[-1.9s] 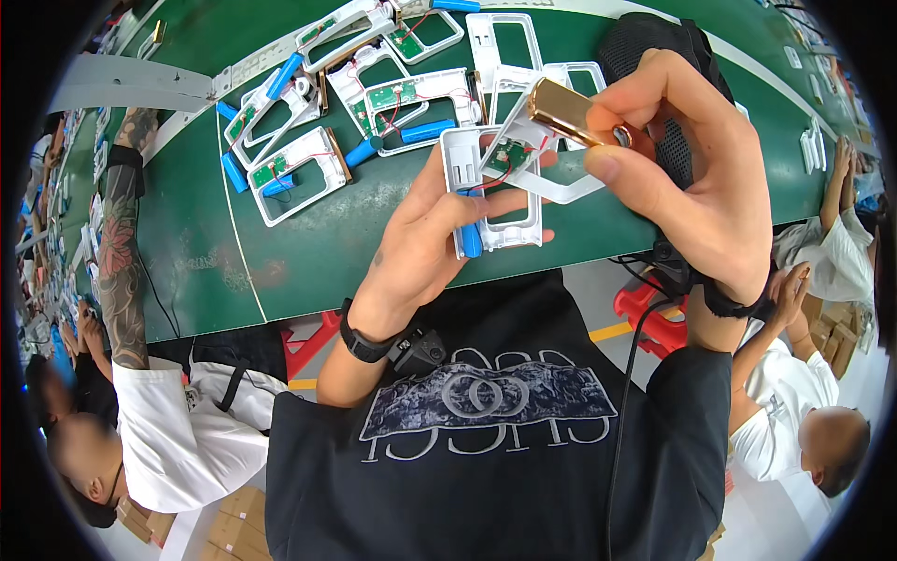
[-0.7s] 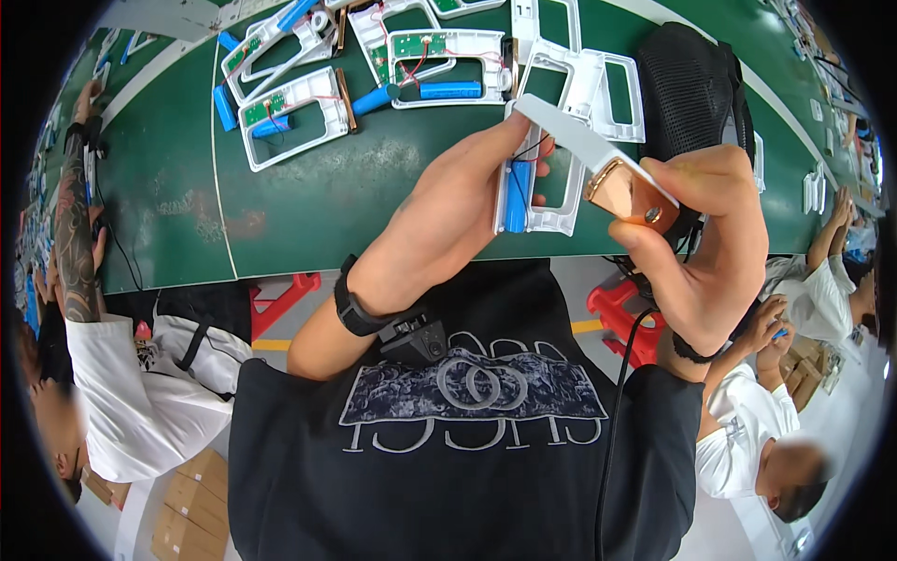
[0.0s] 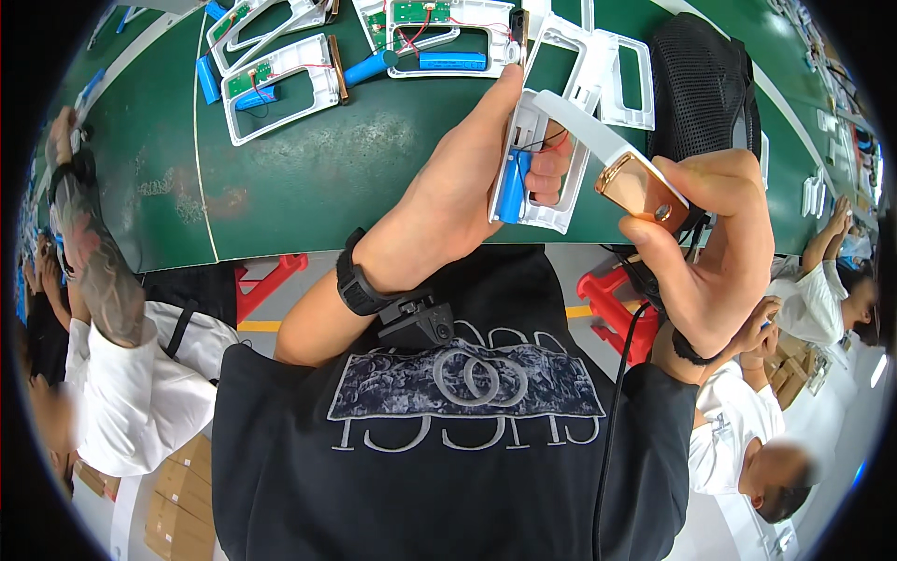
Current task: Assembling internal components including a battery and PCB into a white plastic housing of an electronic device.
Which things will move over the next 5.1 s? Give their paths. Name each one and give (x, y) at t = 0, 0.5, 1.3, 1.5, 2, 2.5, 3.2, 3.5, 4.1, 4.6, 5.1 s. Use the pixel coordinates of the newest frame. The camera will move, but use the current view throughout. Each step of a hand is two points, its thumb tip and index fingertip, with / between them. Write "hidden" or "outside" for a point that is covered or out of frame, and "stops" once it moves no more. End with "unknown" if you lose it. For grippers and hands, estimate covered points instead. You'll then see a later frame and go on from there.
white plastic back shell: (540, 165) (561, 171) (555, 155) (559, 158) (580, 148) (594, 145) (581, 160) (591, 171) (585, 182) (583, 164) (580, 162)
white front housing with gold cap, PCB and wired battery: (605, 151) (628, 152) (623, 153) (634, 153) (679, 184) (703, 280) (648, 187) (653, 180) (636, 174) (641, 157) (637, 160)
left hand: (513, 66)/(560, 139) (527, 68)/(568, 140) (531, 60)/(589, 125) (535, 64)/(591, 127) (541, 54)/(609, 113) (548, 50)/(623, 131) (545, 57)/(619, 119) (567, 60)/(633, 132) (570, 80)/(608, 156) (545, 71)/(608, 133) (541, 73)/(610, 130)
right hand: (619, 226)/(664, 173) (629, 231)/(681, 181) (622, 236)/(681, 181) (638, 235)/(694, 182) (695, 304)/(756, 232) (702, 387)/(765, 327) (647, 273)/(716, 221) (651, 274)/(717, 222) (634, 255)/(698, 206) (636, 222)/(686, 191) (629, 225)/(679, 190)

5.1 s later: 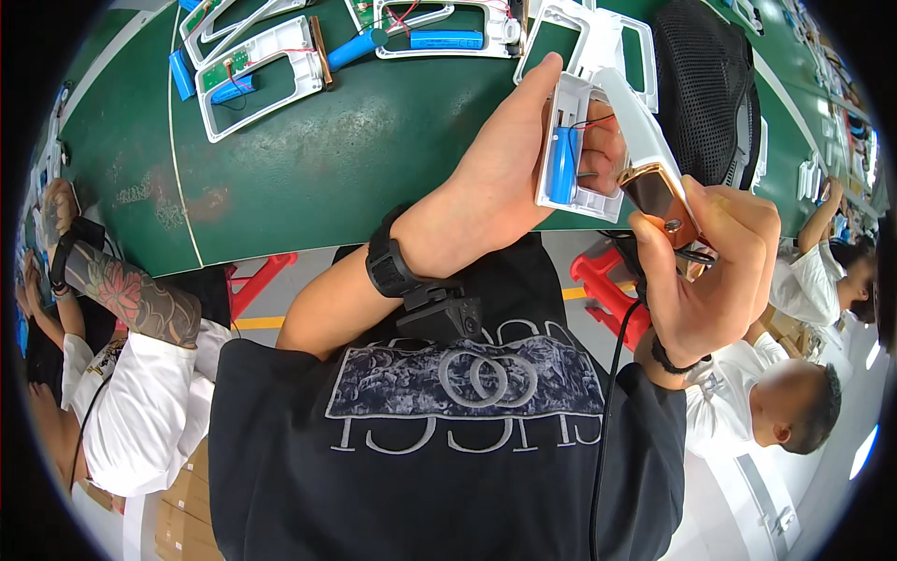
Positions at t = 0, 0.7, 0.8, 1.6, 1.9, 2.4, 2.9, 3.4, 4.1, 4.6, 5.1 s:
white plastic back shell: (582, 149) (583, 152) (583, 151) (595, 154) (595, 160) (588, 163) (585, 162) (600, 162) (605, 152) (619, 145) (630, 149)
white front housing with gold cap, PCB and wired battery: (645, 151) (645, 154) (645, 153) (571, 158) (574, 163) (570, 166) (567, 164) (584, 161) (585, 155) (600, 155) (611, 151)
left hand: (541, 55)/(613, 116) (544, 47)/(617, 113) (544, 48)/(617, 113) (526, 56)/(597, 127) (528, 60)/(591, 131) (520, 66)/(575, 143) (524, 66)/(566, 150) (541, 62)/(575, 146) (581, 63)/(586, 133) (603, 60)/(606, 139) (591, 61)/(630, 146)
right hand: (634, 217)/(689, 186) (627, 232)/(697, 194) (627, 233)/(694, 195) (571, 242)/(587, 220) (564, 242)/(589, 222) (556, 246)/(584, 226) (556, 243)/(579, 220) (571, 239)/(597, 213) (583, 250)/(590, 221) (589, 248)/(586, 230) (590, 245)/(591, 231)

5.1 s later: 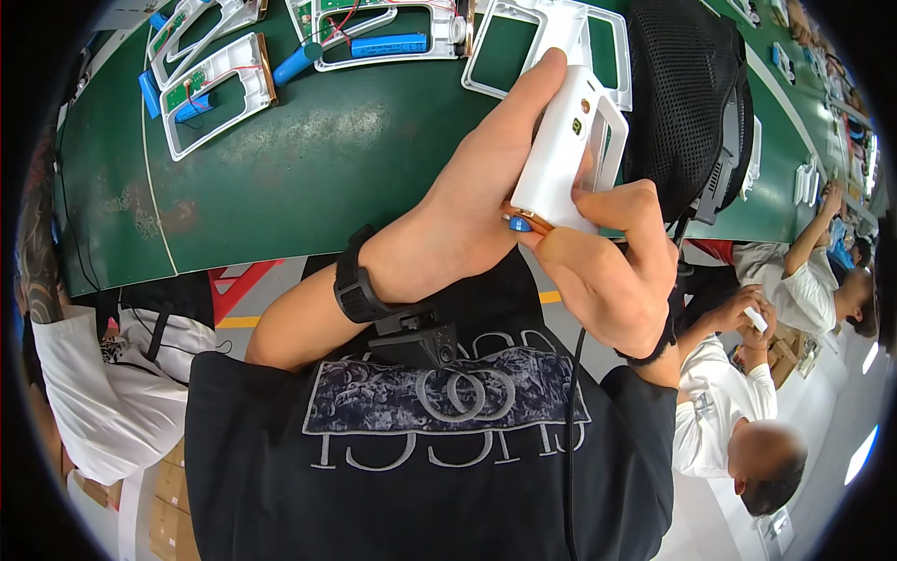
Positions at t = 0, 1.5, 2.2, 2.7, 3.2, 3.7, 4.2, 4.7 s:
white plastic back shell: (586, 151) (557, 119) (581, 149) (578, 143) (559, 141) (570, 153) (559, 168) (574, 170)
white front housing with gold cap, PCB and wired battery: (566, 154) (615, 149) (550, 152) (570, 150) (537, 144) (530, 149) (540, 170) (565, 173)
left hand: (540, 54)/(584, 149) (515, 43)/(611, 104) (516, 42)/(562, 136) (524, 49)/(570, 136) (489, 54)/(567, 98) (489, 42)/(587, 113) (518, 72)/(571, 138) (557, 82)/(594, 129)
right hand: (544, 260)/(539, 246) (556, 237)/(569, 239) (556, 282)/(540, 249) (551, 248)/(558, 204) (529, 262)/(531, 209) (517, 267)/(524, 237) (518, 291)/(527, 256) (531, 270)/(559, 232)

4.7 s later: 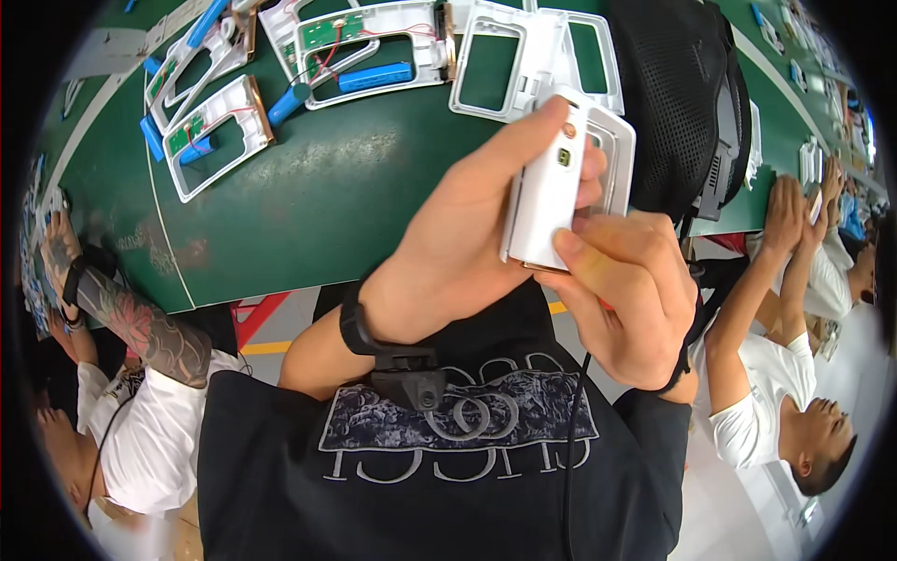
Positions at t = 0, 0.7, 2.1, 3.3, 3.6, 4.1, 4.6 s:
white plastic back shell: (572, 182) (579, 170) (595, 117) (784, 211) (781, 187) (768, 169) (716, 99)
white front housing with gold cap, PCB and wired battery: (563, 187) (592, 183) (608, 110) (785, 208) (783, 182) (768, 169) (717, 97)
left hand: (546, 96)/(588, 139) (582, 94)/(627, 160) (367, 135)/(423, 54) (731, 89)/(676, 82) (738, 184)/(716, 149) (748, 184)/(693, 135) outside/(653, 34)
right hand: (540, 284)/(563, 245) (554, 273)/(579, 253) (553, 231)/(587, 168) (757, 227)/(765, 181) (783, 219)/(751, 164) (778, 183)/(718, 132) (711, 126)/(649, 97)

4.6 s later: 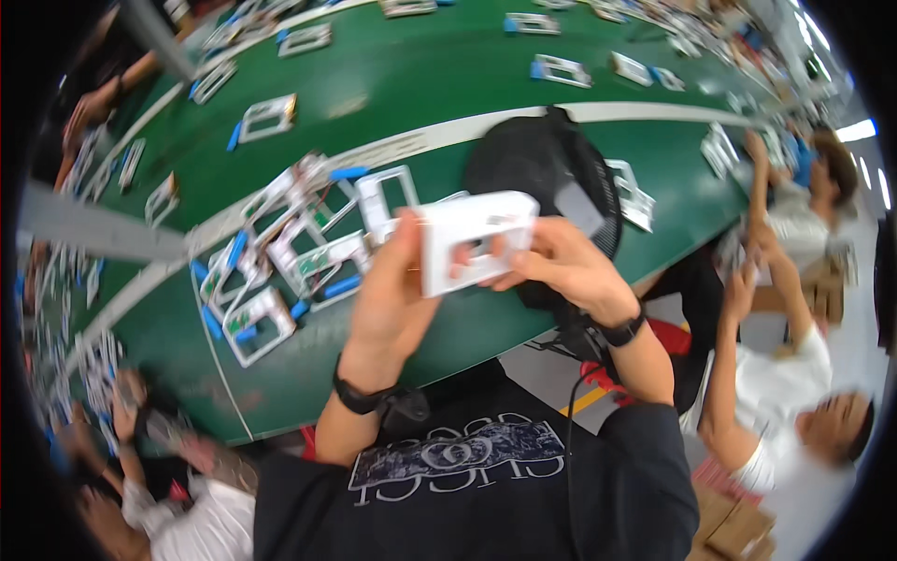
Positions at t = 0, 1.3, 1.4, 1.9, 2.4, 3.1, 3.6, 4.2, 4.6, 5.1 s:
white plastic back shell: (476, 243) (464, 100) (464, 100) (464, 100) (464, 100) (464, 100) (464, 100) (464, 100) (464, 100) hidden
white front housing with gold cap, PCB and wired battery: (476, 241) (463, 98) (463, 98) (463, 98) (463, 98) (463, 98) (463, 98) (463, 98) (463, 98) hidden
white plastic back shell: (631, 195) (573, 205) (507, 251) (284, 381) (278, 369) (338, 365) stops
white front housing with gold cap, PCB and wired battery: (331, 269) (331, 269) (331, 269) (337, 282) (393, 260) (404, 320) (402, 306) (419, 317) stops
white plastic back shell: (408, 259) (408, 259) (408, 259) (407, 280) (406, 302) (404, 309) (403, 315) (403, 315) (403, 315) hidden
left hand: (386, 218)/(448, 222) (370, 325)/(351, 292) (376, 310)/(379, 278) (220, 370)/(271, 394) (220, 366)/(263, 371) (391, 327)/(371, 295) (381, 295)/(372, 294) (383, 298)/(396, 286) (388, 291)/(406, 271) (405, 285)/(415, 270)
right hand: (509, 244)/(484, 243) (598, 175)/(605, 161) (523, 211)/(526, 185) (366, 294)/(349, 265) (386, 260)/(392, 242) (376, 261)/(386, 283) (437, 296)/(429, 274) (440, 282)/(434, 270) (446, 276)/(440, 269) (445, 281)/(448, 277)

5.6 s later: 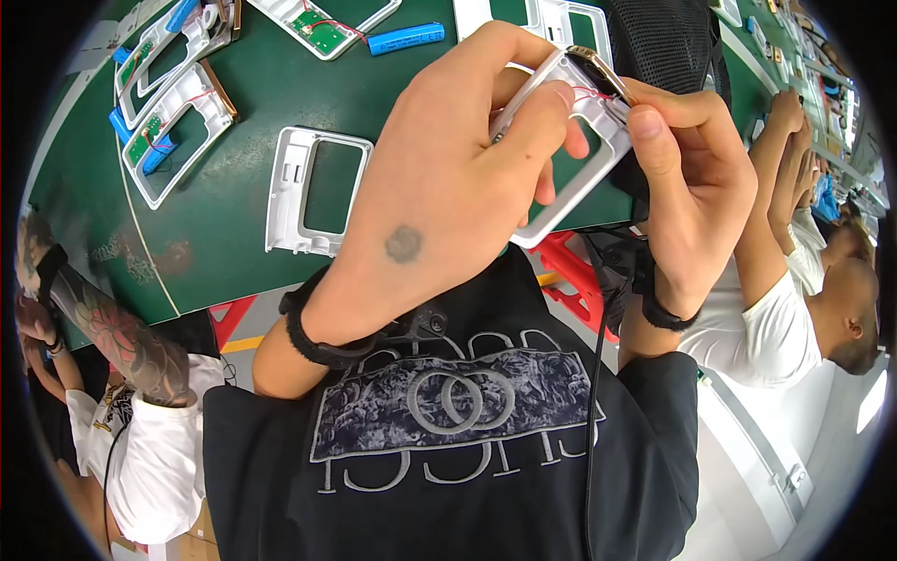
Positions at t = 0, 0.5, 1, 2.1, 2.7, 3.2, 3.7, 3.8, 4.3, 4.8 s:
white front housing with gold cap, PCB and wired battery: (563, 143) (562, 139) (539, 142) (506, 154) (599, 178) (608, 152) (583, 164) (582, 160) (584, 161) (593, 158)
left hand: (576, 92)/(570, 80) (600, 94)/(584, 84) (573, 100)/(567, 89) (500, 100)/(510, 94) (584, 138)/(600, 94) (602, 142)/(602, 99) (573, 140)/(558, 112) (572, 139)/(557, 111) (567, 131)/(546, 121) (582, 126)/(573, 114)
right hand: (636, 110)/(626, 96) (619, 119)/(619, 105) (604, 139)/(592, 120) (567, 148)/(551, 137) (651, 145)/(631, 137) (671, 137)/(648, 131) (636, 141)/(625, 135) (631, 141)/(624, 133) (633, 137)/(625, 132) (642, 133)/(631, 131)

